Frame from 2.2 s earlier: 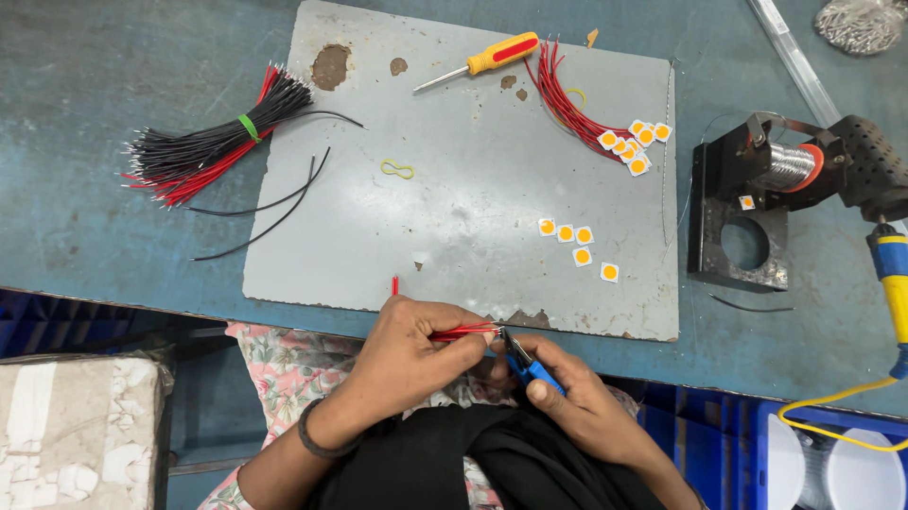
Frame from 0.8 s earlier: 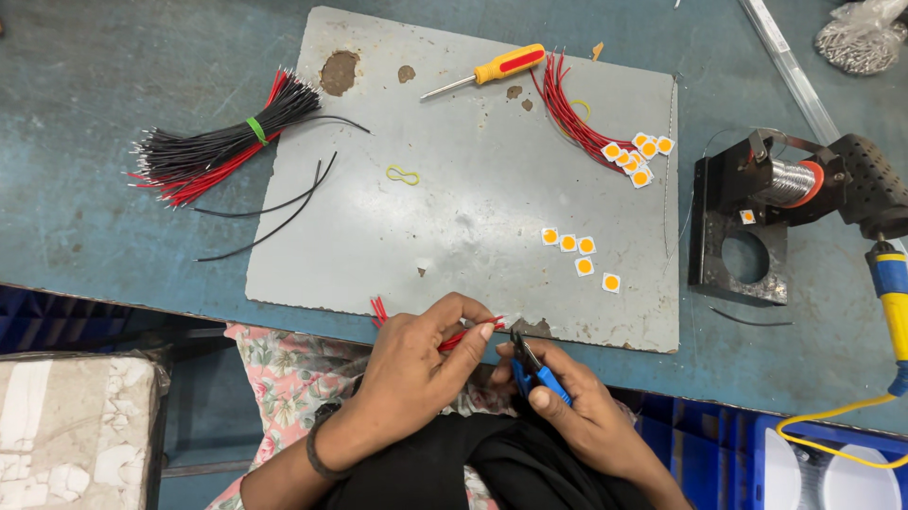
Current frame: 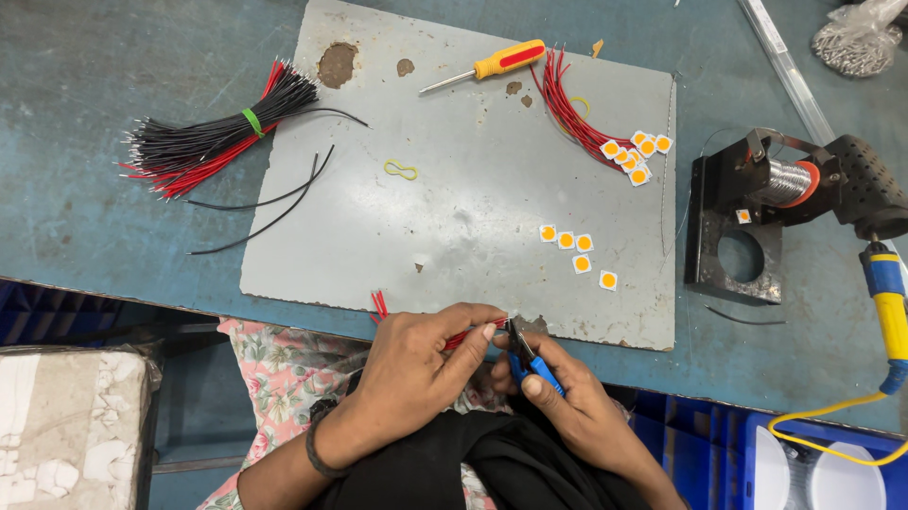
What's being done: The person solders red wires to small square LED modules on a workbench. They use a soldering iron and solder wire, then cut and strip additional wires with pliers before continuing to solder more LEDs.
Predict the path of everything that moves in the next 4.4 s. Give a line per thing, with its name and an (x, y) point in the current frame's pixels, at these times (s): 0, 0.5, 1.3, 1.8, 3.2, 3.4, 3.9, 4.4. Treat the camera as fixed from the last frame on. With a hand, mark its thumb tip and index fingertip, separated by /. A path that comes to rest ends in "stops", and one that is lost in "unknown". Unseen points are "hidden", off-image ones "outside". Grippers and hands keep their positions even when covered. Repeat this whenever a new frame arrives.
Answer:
blue-handled cutting pliers: (531, 364) (531, 364) (505, 367) (488, 363) (438, 142) (451, 138) stops
small bunch of red wires: (450, 339) (450, 339) (415, 354) (400, 359) (315, 316) (260, 284) (454, 316) (451, 328)
left hand: (486, 329)/(495, 313) (486, 329)/(497, 314) (448, 342)/(460, 323) (432, 344)/(445, 331) (302, 333)/(317, 324) (260, 296)/(271, 288) (478, 324)/(488, 311) (500, 338)/(493, 343)
right hand: (523, 379)/(499, 343) (521, 381)/(499, 341) (491, 386)/(474, 358) (476, 390)/(457, 347) (433, 162)/(429, 104) (487, 271)/(496, 201) (494, 331)/(479, 306) (509, 332)/(486, 316)

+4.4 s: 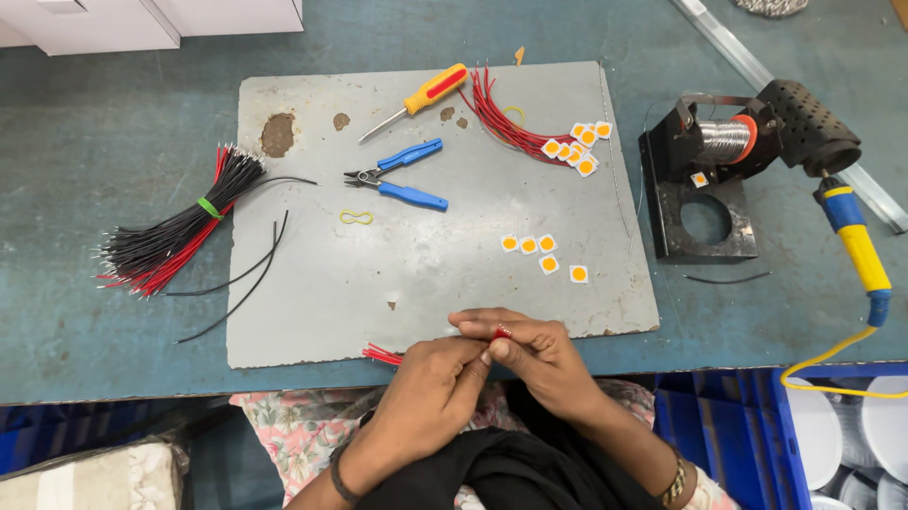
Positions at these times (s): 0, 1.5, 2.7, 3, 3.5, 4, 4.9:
small bunch of red wires: (440, 354) (424, 293) (443, 297) (443, 301) (439, 295) (444, 295) (455, 298)
yellow and blue soldering iron: (853, 231) (853, 231) (853, 231) (853, 231) (855, 238) outside (690, 344)
square white and yellow LED module: (509, 242) (509, 242) (519, 311) stops
left hand: (486, 354)/(483, 360) (466, 303)/(466, 289) (487, 330)/(495, 316) (490, 332)/(493, 318) (490, 332)/(489, 318) (492, 329)/(496, 314) (501, 329)/(508, 313)
right hand: (496, 345)/(473, 335) (542, 306)/(537, 292) (520, 329)/(524, 311) (529, 329)/(532, 309) (834, 239)/(882, 227) outside (667, 333)/(667, 324)

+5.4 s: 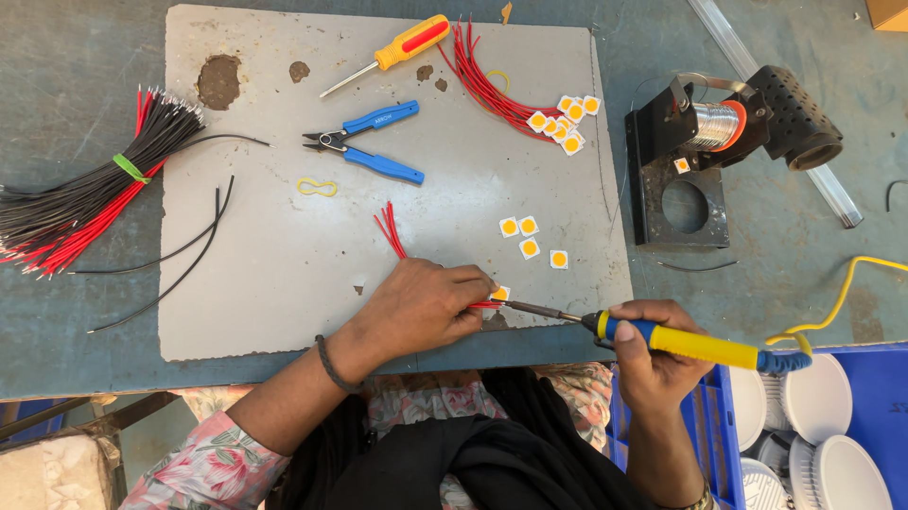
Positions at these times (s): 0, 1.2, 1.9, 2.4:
small bunch of red wires: (426, 279) (425, 281) (413, 253) (425, 278)
yellow and blue soldering iron: (655, 337) (701, 324) (578, 274) (554, 282)
square white and yellow LED module: (499, 293) (498, 292) (470, 173) (470, 173)
square white and yellow LED module: (529, 248) (529, 248) (516, 287) (510, 287)
left hand: (473, 311)/(478, 296) (472, 314)/(476, 297) (469, 267)/(477, 243) (463, 312)/(460, 296)
right hand: (624, 321)/(625, 310) (678, 311)/(685, 286) (528, 293)/(559, 264) (507, 302)/(525, 269)

